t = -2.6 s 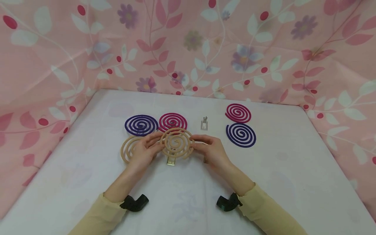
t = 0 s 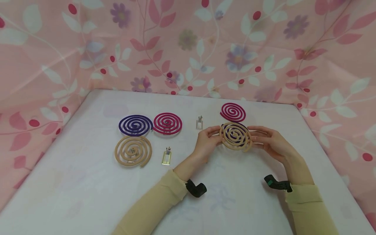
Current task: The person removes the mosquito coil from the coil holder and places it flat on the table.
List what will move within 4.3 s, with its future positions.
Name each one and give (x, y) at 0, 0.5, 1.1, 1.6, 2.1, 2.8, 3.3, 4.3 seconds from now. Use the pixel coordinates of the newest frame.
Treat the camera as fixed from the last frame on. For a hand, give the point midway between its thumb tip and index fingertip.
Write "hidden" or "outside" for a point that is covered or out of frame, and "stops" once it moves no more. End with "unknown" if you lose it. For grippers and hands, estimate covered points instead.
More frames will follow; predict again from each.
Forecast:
beige mosquito coil: (236, 136) (238, 142) (239, 149) (240, 153) (243, 158) (243, 159) stops
left hand: (222, 133) (224, 138) (227, 145) (227, 146) (228, 149) stops
right hand: (249, 133) (250, 138) (251, 144) (251, 148) stops

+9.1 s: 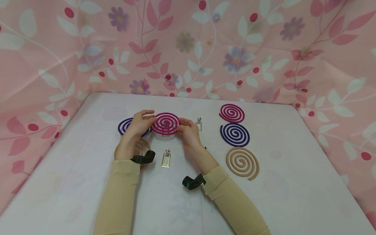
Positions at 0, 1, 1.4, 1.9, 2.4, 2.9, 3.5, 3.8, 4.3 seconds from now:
pink mosquito coil: (166, 123) (168, 116) (173, 110) (179, 107) (191, 105) (218, 106) (241, 103) (250, 104) (257, 107)
left hand: (153, 115) (154, 111) (158, 106) (163, 104) (177, 105) (205, 105) (229, 103) (238, 106) (245, 109)
right hand: (176, 123) (180, 117) (186, 110) (193, 106) (207, 103) (233, 103) (255, 103) (263, 104) (270, 107)

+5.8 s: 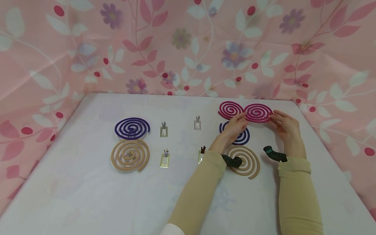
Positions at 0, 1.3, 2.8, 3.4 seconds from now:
left hand: (246, 117) (249, 119) (228, 97) (211, 96)
right hand: (272, 112) (270, 115) (253, 91) (227, 96)

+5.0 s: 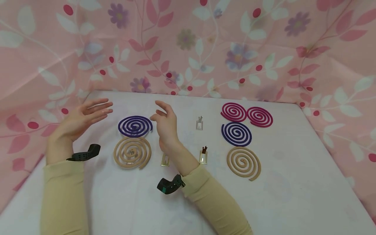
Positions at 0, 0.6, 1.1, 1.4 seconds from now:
left hand: (105, 106) (114, 119) (118, 122) (118, 123)
right hand: (152, 109) (148, 124) (148, 129) (146, 130)

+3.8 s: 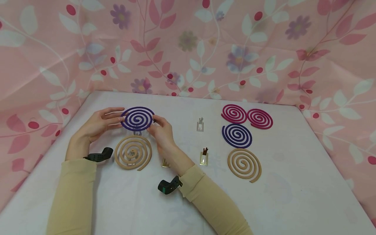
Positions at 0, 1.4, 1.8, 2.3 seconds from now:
purple mosquito coil: (138, 119) (160, 109) (167, 108) (183, 107)
left hand: (121, 114) (142, 107) (149, 105) (165, 103)
right hand: (148, 121) (175, 105) (181, 102) (198, 103)

